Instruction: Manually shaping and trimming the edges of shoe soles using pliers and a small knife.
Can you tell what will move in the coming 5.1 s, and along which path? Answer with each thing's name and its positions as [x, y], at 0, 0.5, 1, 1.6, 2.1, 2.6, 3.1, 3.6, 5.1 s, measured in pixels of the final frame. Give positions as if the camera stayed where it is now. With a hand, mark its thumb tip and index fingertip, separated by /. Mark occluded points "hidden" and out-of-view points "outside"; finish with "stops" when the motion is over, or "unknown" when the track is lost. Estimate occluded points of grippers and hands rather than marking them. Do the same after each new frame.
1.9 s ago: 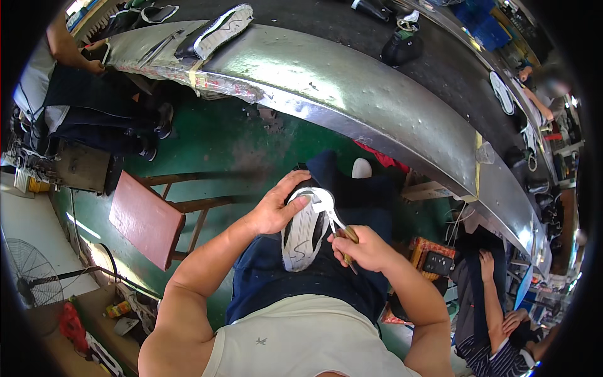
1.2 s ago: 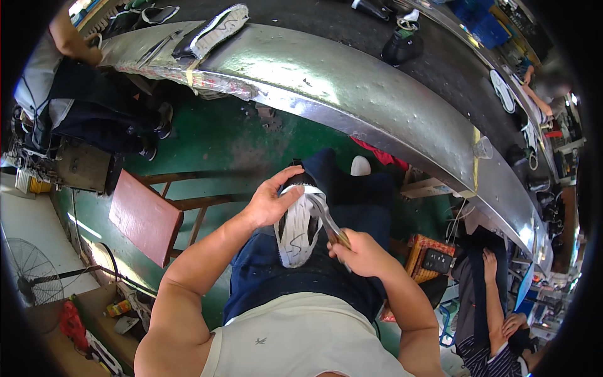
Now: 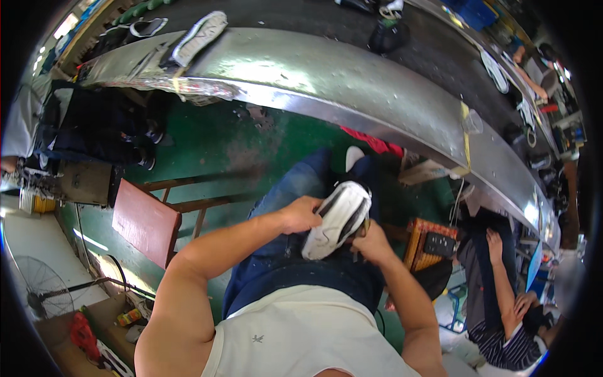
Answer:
black ankle boot with white insole: [337, 220] [349, 220] [337, 217] [343, 212] [345, 212] [344, 214] [348, 203] [344, 223] [353, 220]
metal lasting pliers: [363, 229] [367, 249] [346, 227] [363, 215] [376, 215] [356, 216] [378, 233] [389, 243] [376, 231]
left hand: [318, 222]/[331, 212] [335, 241]/[329, 205] [322, 207]/[333, 207] [328, 200]/[327, 195] [340, 216]/[347, 195] [329, 222]/[317, 205] [325, 236]/[330, 195] [376, 183]/[357, 178] [341, 220]/[341, 202]
right hand: [355, 242]/[354, 230] [373, 266]/[373, 249] [353, 246]/[360, 242] [366, 234]/[372, 221] [377, 229]/[380, 234] [361, 222]/[364, 226] [381, 240]/[370, 247] [383, 259]/[379, 253] [390, 241]/[391, 235]

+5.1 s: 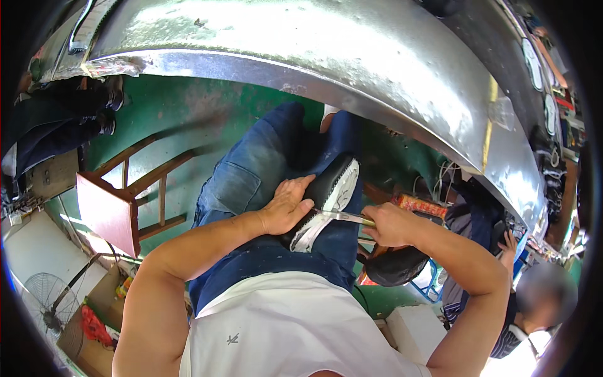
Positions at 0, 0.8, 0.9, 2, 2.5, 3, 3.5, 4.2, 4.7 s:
black ankle boot with white insole: [323, 202] [331, 203] [331, 204] [336, 219] [332, 215] [328, 216] [320, 210] [340, 219] [334, 219]
metal lasting pliers: [351, 218] [356, 215] [357, 212] [359, 190] [352, 196] [331, 241] [323, 229] [335, 243] [331, 233]
left hand: [308, 203]/[310, 176] [323, 215]/[320, 164] [324, 214]/[319, 164] [327, 207]/[345, 190] [327, 206]/[315, 165] [329, 209]/[326, 163] [321, 201]/[314, 158] [314, 227]/[310, 184] [315, 232]/[309, 178]
right hand: [365, 233]/[369, 223] [364, 235]/[367, 208] [367, 228]/[374, 200] [361, 206]/[361, 214] [351, 217]/[354, 221] [336, 263]/[340, 247] [331, 244]/[341, 236] [340, 257]/[346, 254] [331, 245]/[339, 243]

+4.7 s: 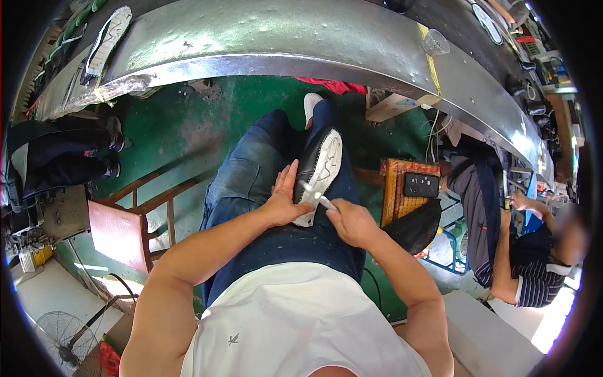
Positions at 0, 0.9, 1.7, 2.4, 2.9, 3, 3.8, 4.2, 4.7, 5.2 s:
black ankle boot with white insole: [318, 175] [317, 173] [305, 62] [310, 19] outside outside outside stops
metal lasting pliers: [325, 202] [324, 200] [344, 190] [387, 51] [378, 44] [380, 46] [388, 41] stops
left hand: [311, 207]/[294, 158] [308, 217]/[294, 161] [264, 57]/[315, 63] [271, 17]/[322, 26] outside outside [261, 120]/[261, 103] [198, 166]/[201, 177] [157, 181]/[151, 166] [192, 200]/[183, 185]
right hand: [327, 212]/[337, 213] [329, 217]/[338, 217] [351, 193]/[337, 208] [391, 64]/[406, 64] [387, 54]/[399, 43] [390, 55]/[402, 45] [397, 53]/[404, 43] [354, 184]/[358, 182] [390, 223]/[398, 226] [380, 201]/[389, 198]

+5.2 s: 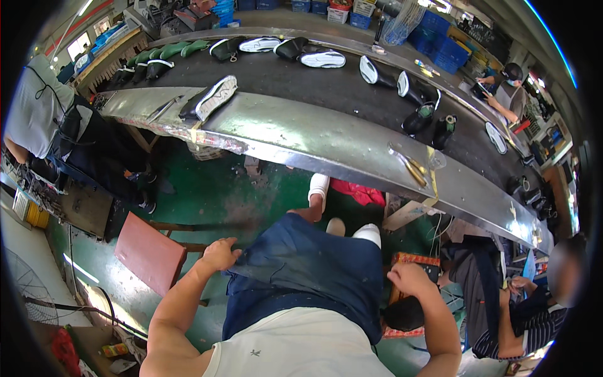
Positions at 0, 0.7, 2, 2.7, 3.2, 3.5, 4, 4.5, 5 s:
metal lasting pliers: [409, 164] [409, 164] [409, 164] [397, 200] [361, 248] [349, 250] [341, 252] [347, 255] [349, 265]
black ankle boot with white insole: [291, 47] [291, 47] [294, 77] [312, 125] [295, 113] [292, 111] [291, 110] [296, 106] [282, 105]
left hand: [239, 252]/[233, 239] [297, 96]/[295, 101] [271, 87]/[263, 99] [299, 162]/[289, 164] [271, 144]/[270, 137] [284, 144]/[282, 135] [291, 153]/[286, 138] [312, 124]/[312, 117] [336, 130]/[320, 129]
right hand: [389, 277]/[396, 276] [407, 177]/[413, 161] [402, 177]/[408, 161] [397, 217]/[407, 196] [360, 266]/[365, 252] [349, 268]/[353, 253] [342, 270]/[346, 257] [346, 274]/[349, 264] [348, 283]/[351, 273]

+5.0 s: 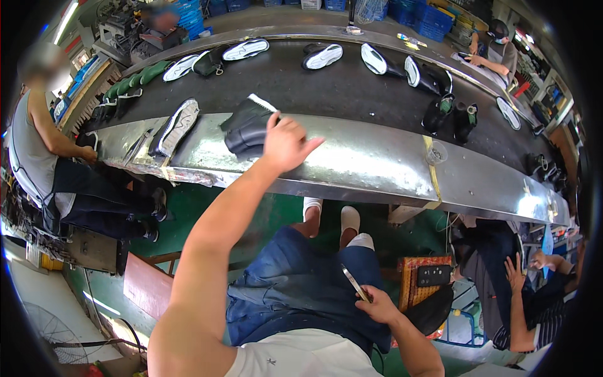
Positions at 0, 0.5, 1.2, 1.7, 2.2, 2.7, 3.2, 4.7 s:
metal lasting pliers: [355, 285] [348, 282] [370, 268] [358, 262] [371, 280] [316, 286] [311, 269] [346, 275]
black ankle boot with white insole: [251, 127] [258, 128] [327, 288] [317, 289] [308, 285] [286, 286] [288, 281] [318, 284]
left hand: [318, 143]/[299, 146] [292, 138]/[251, 126] [302, 316]/[308, 284] [328, 268]/[325, 260] [324, 268]/[328, 244] [282, 267]/[282, 242] [280, 257]/[283, 238] [303, 291]/[313, 262]
right hand: [356, 305]/[359, 292] [349, 302]/[350, 290] [354, 278]/[360, 275] [340, 284]/[359, 272] [361, 289]/[361, 280] [314, 306]/[309, 296] [311, 285]/[315, 277] [337, 294]/[334, 283]

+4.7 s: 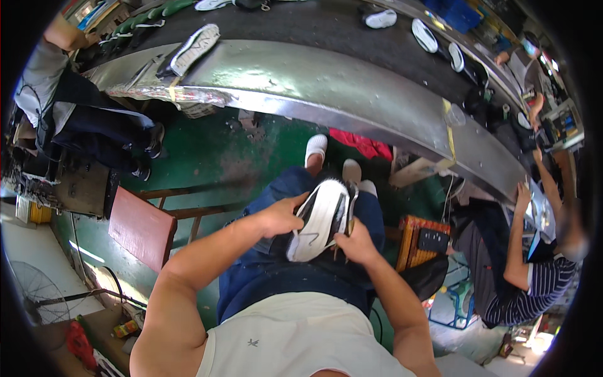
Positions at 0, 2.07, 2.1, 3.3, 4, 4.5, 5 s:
metal lasting pliers: [350, 215] [343, 240] [343, 240] [351, 202] [351, 224] [380, 240] [384, 242]
black ankle boot with white insole: [319, 221] [336, 219] [336, 219] [339, 222] [340, 222] [348, 195] [340, 220]
left hand: [303, 225]/[316, 197] [317, 212]/[317, 206] [317, 213]/[316, 207] [335, 225]/[340, 206] [332, 235]/[315, 214] [321, 217]/[332, 177] [379, 186]/[367, 182]
right hand: [338, 235]/[335, 223] [351, 254]/[356, 247] [352, 253]/[357, 247] [360, 210]/[364, 215] [359, 237]/[364, 245] [373, 251]/[366, 251] [374, 257]/[370, 252]

